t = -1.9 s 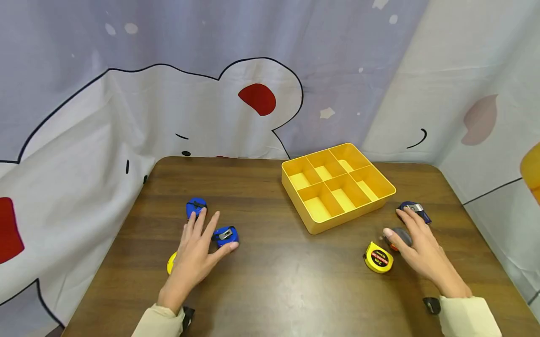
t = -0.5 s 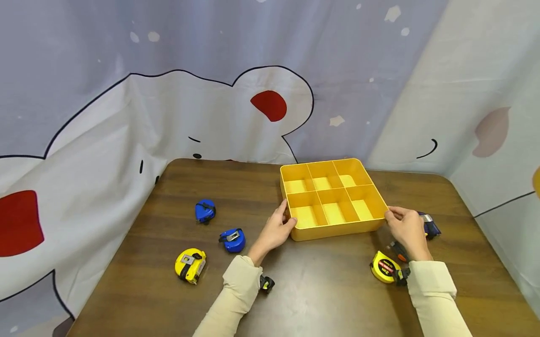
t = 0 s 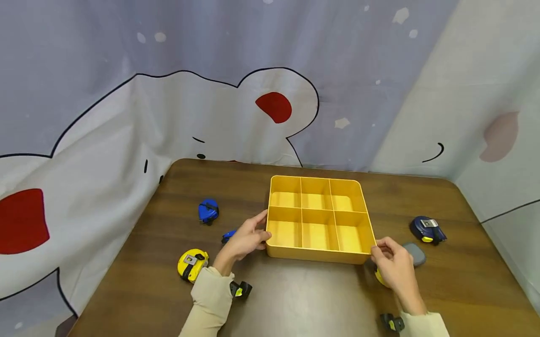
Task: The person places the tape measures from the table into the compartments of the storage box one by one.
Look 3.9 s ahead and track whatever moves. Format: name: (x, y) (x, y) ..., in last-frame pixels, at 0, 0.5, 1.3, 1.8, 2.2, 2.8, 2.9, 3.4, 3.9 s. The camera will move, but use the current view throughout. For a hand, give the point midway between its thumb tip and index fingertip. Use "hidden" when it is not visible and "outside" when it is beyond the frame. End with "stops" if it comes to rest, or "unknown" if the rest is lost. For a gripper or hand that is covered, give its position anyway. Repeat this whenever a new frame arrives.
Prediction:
yellow six-compartment storage box: (319, 217) (316, 231) stops
dark navy tape measure: (427, 229) (427, 229) (422, 226) (424, 227) (422, 229) (424, 235) (425, 236) (424, 231) (402, 225)
left hand: (271, 219) (265, 231) (269, 213) (269, 217) (268, 219) stops
right hand: (370, 243) (369, 268) (411, 221) (422, 220) (414, 223) (414, 231) (416, 231) (413, 228) (391, 222)

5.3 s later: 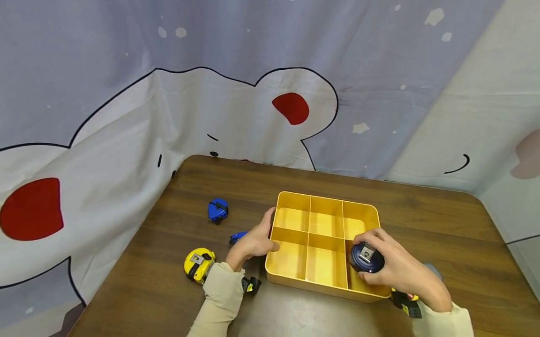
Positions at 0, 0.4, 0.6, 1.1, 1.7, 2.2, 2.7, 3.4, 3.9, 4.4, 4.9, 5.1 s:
dark navy tape measure: (367, 257) (363, 263) (362, 269) (359, 268) (359, 268) (355, 275) stops
right hand: (355, 258) (351, 264) (353, 269) (350, 269) (349, 270) (346, 274) (348, 272) (346, 265) (367, 252) (412, 248) (415, 261) (414, 263)

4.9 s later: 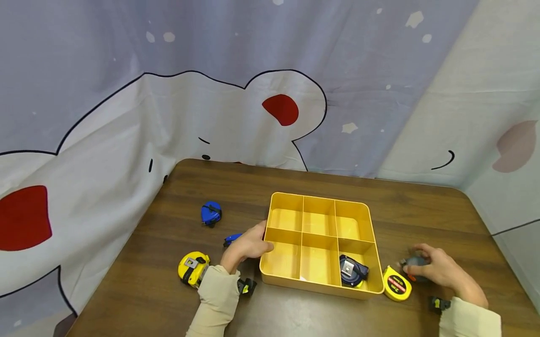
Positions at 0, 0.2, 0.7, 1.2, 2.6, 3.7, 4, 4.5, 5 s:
gray tape measure with orange button: (416, 265) (414, 264) (413, 264) (414, 263) (405, 255) (374, 256) (359, 253) (332, 256) (318, 261)
right hand: (405, 255) (404, 257) (403, 261) (403, 261) (390, 250) (360, 250) (345, 250) (321, 253) (309, 260)

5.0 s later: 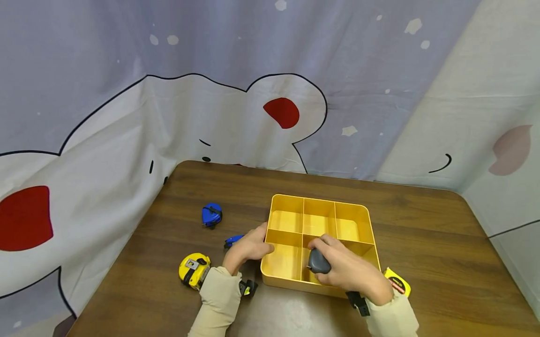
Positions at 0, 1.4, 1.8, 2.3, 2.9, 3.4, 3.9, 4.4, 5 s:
gray tape measure with orange button: (319, 262) (309, 268) (309, 268) (309, 269) (313, 271) stops
right hand: (310, 261) (303, 265) (303, 265) (302, 267) (316, 259) (379, 261) (380, 283) (381, 281) (383, 273)

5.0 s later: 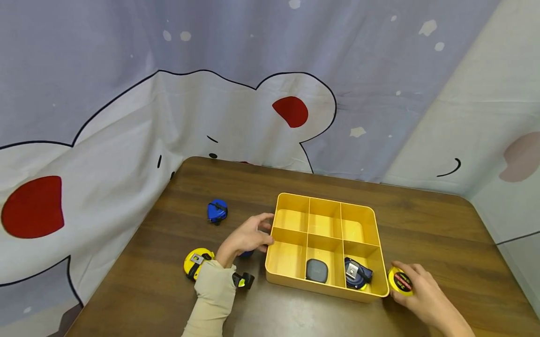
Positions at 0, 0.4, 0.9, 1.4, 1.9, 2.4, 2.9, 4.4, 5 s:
yellow tape measure with round black label: (401, 282) (401, 271) (393, 260) (361, 251) (327, 247) (300, 251) (284, 254) (276, 262) (277, 263)
right hand: (388, 276) (387, 265) (377, 253) (347, 246) (315, 242) (290, 248) (277, 254) (281, 260) (280, 261)

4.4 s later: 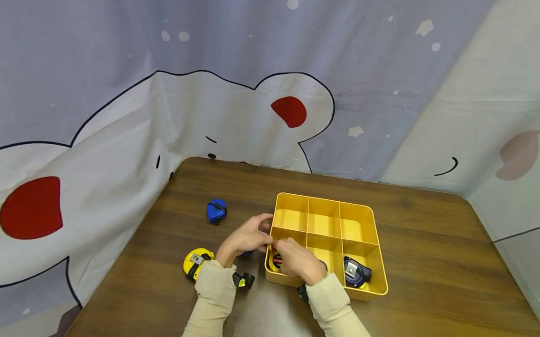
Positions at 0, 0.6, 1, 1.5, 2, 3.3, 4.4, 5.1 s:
blue tape measure with metal clip: (246, 254) (246, 254) (246, 254) (246, 254) (246, 254) (249, 241) (248, 237) (272, 216)
left hand: (274, 227) (274, 227) (274, 228) (274, 228) (274, 228) (252, 243) (253, 237) (276, 218)
right hand: (280, 259) (279, 261) (294, 247) (357, 236) (371, 239) stops

